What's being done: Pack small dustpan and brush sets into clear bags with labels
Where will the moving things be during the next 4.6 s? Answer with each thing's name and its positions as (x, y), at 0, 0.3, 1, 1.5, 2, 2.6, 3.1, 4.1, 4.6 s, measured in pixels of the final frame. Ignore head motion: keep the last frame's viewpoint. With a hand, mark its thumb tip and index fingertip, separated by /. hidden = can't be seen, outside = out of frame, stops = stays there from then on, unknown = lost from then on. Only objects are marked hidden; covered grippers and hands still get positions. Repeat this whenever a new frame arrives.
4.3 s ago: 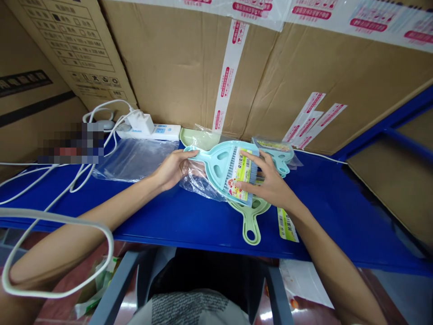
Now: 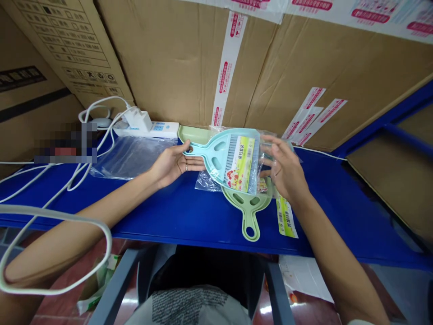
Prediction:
blue dustpan and brush set: (228, 158) (230, 158) (259, 150) (272, 147) stops
yellow-green paper label: (242, 163) (244, 164) (264, 145) (272, 137) stops
clear plastic bag: (231, 162) (234, 163) (262, 149) (273, 143) (277, 147) stops
green dustpan and brush set with label: (248, 200) (248, 200) (248, 200) (248, 200) (248, 200) (248, 200) (248, 200) (224, 162) (229, 170)
left hand: (191, 140)/(194, 150) (193, 142)/(195, 151) (202, 151)/(211, 156) (205, 157)/(208, 162) (205, 158)/(208, 162) (185, 136)/(188, 139) (195, 152)/(199, 157) (214, 177)/(217, 163) (205, 177)/(216, 170)
right hand: (266, 146)/(262, 135) (253, 154)/(268, 139) unknown

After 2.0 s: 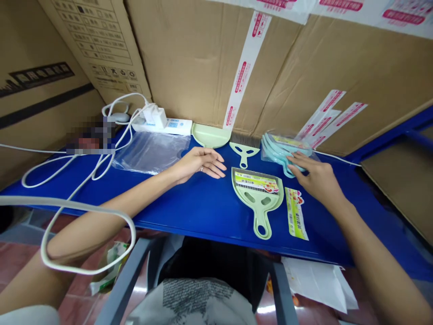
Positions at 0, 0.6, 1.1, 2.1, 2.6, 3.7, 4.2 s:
green dustpan and brush set with label: (258, 193) (258, 193) (258, 193) (240, 162) (244, 171) (254, 152) (256, 175)
clear plastic bag: (152, 152) (152, 152) (152, 152) (152, 152) (152, 152) (156, 160) (194, 210)
left hand: (220, 158)/(222, 161) (201, 135)/(204, 138) (210, 151)/(213, 156) (229, 177)/(231, 163) (220, 176)/(230, 169) (155, 140)/(154, 135) (211, 190)/(213, 191)
right hand: (289, 166)/(282, 159) (276, 186)/(267, 167) (265, 224)/(253, 164) (245, 179)/(265, 134) (255, 178)/(248, 156) (266, 165)/(268, 142) (266, 185)/(258, 157)

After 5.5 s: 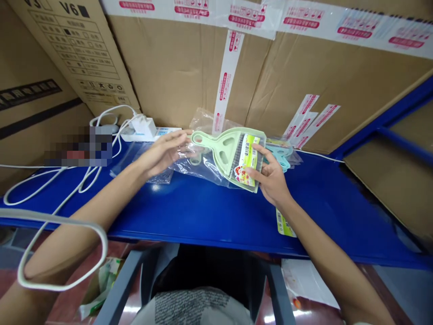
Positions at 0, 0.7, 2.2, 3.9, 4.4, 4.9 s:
green dustpan and brush set with label: (235, 156) (233, 163) (228, 168) hidden (270, 145) (270, 144)
clear plastic bag: (206, 152) (209, 159) (213, 169) hidden (273, 146) (273, 144)
left hand: (189, 137)/(193, 135) (199, 156)/(205, 152) (197, 151)/(202, 154) (194, 144)/(204, 150) (197, 152)/(205, 157) (195, 150)/(202, 155)
right hand: (245, 170)/(251, 146) (242, 178)/(247, 150) (239, 175)/(246, 149) unknown

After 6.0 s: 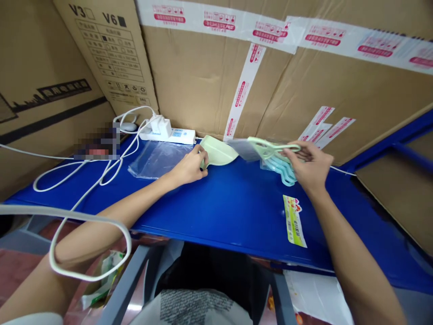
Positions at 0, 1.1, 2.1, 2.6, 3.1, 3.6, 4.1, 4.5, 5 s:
green dustpan: (218, 151) (225, 157) (230, 166) (236, 184) (237, 184) (237, 186) (239, 194) (237, 191) (242, 192)
green brush with grey bristles: (257, 148) (270, 156) (303, 148) (241, 175) (236, 182) (237, 185) (238, 192) (235, 188) (243, 190)
yellow-green paper label: (294, 221) (294, 221) (294, 221) (294, 221) (294, 221) (294, 221) (294, 221) (303, 227) (299, 227)
left hand: (205, 170)/(207, 164) (199, 166)/(208, 154) (204, 172)/(215, 164) (216, 185)/(225, 174) (225, 184)/(227, 173) (227, 184)/(222, 179) (222, 183)/(222, 180) (218, 177)/(218, 174) (232, 212)/(241, 204)
right hand: (284, 148)/(288, 144) (305, 147)/(304, 151) (290, 156)/(294, 155) (247, 187)/(243, 179) (230, 206)/(229, 179) (226, 208)/(228, 178) (285, 203)/(274, 189) (292, 210)/(287, 207) (291, 211)/(282, 211)

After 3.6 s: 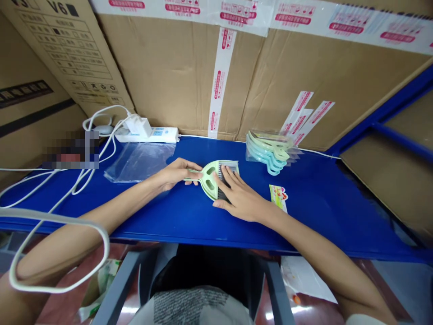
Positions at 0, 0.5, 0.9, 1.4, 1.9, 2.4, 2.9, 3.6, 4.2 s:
green dustpan: (219, 181) (221, 189) (220, 186) (220, 186) (218, 182) stops
yellow-green paper label: (279, 200) (279, 200) (280, 215) (274, 215) (233, 177) (224, 179) (219, 180) (220, 179) (223, 181)
left hand: (209, 179)/(206, 175) (205, 180)/(207, 176) (202, 174)/(202, 171) (217, 208)/(225, 199) (219, 207)/(225, 196) (217, 189)/(213, 187) (204, 167)/(202, 171) (198, 166)/(201, 168) (201, 174)/(203, 169)
right hand: (211, 205)/(213, 174) (271, 193)/(260, 180) (279, 199)/(274, 197) (277, 200)/(268, 202) (239, 175)/(241, 171) (232, 184)/(227, 177) (227, 189)/(220, 175) (230, 181)/(222, 171) (239, 167)/(235, 162)

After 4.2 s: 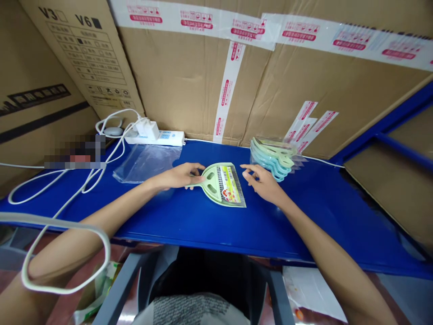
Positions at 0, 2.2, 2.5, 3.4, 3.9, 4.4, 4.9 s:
green dustpan: (223, 184) (242, 175) (234, 184) (239, 185) (237, 189) (239, 195) (228, 212)
green brush with grey bristles: (219, 182) (236, 175) (228, 185) (233, 186) (231, 190) (232, 197) (222, 216)
yellow-green paper label: (230, 184) (248, 174) (241, 182) (245, 184) (243, 187) (245, 191) (234, 205)
clear plastic bag: (146, 163) (180, 210) (181, 214) (179, 246) (178, 246) (193, 244) (203, 240)
left hand: (206, 177)/(208, 172) (199, 188)/(204, 189) (206, 194)/(210, 195) (191, 221)/(195, 219) (190, 211)/(188, 210) (205, 204)/(203, 204) (216, 198)/(215, 196)
right hand: (244, 172)/(239, 166) (251, 164)/(247, 162) (243, 170)/(239, 169) (246, 171)/(241, 170) (243, 173)/(238, 172) (244, 173)/(238, 173) (234, 185)/(228, 185)

